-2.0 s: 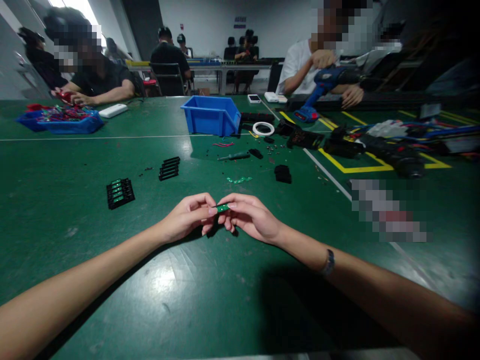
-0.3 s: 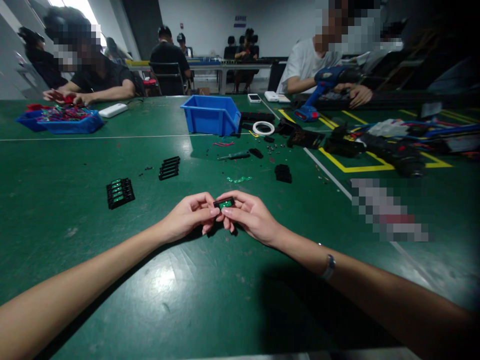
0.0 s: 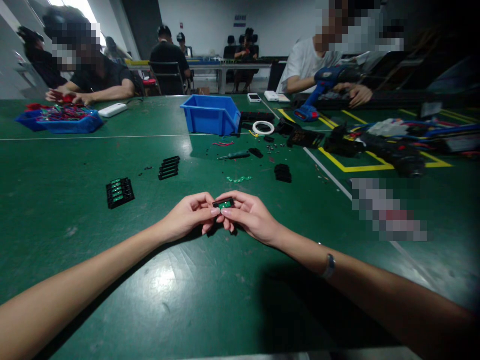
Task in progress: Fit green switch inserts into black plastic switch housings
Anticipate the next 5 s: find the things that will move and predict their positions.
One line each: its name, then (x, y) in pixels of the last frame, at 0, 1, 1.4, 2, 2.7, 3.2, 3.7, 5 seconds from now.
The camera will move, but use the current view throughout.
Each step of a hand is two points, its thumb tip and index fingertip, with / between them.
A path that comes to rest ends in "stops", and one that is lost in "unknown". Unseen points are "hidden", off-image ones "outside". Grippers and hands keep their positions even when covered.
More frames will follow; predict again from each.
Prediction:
left hand: (220, 211)/(213, 213) (220, 211)/(214, 212) (220, 212)/(214, 213) (218, 209)/(213, 213) (218, 210)/(213, 212) (220, 212)/(214, 213) (218, 206)/(213, 213) (217, 201)/(212, 212)

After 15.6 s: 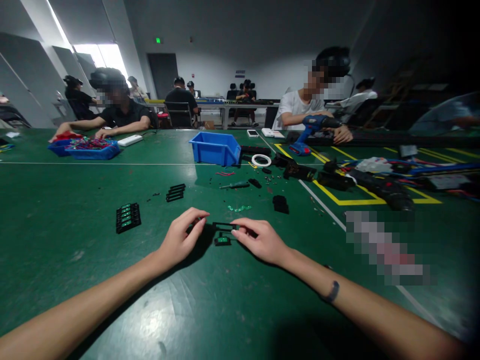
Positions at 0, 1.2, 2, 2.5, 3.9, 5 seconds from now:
black slotted plastic frame: (226, 227) (220, 238) stops
left hand: (204, 222)/(210, 218) (217, 245)/(218, 239) stops
right hand: (233, 233)/(229, 228) (229, 244)/(227, 239) (228, 245)/(225, 240) (228, 245)/(226, 241) (232, 240)/(226, 236) (231, 241)/(225, 238)

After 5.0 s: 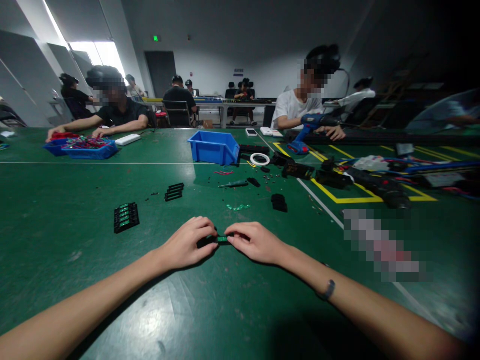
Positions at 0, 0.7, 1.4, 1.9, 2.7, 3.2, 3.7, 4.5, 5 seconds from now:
right hand: (231, 240)/(224, 237) (228, 246)/(225, 240) (228, 246)/(225, 241) (228, 246)/(226, 241) (228, 246)/(225, 240) (225, 245)/(226, 238) (227, 241)/(233, 242) stops

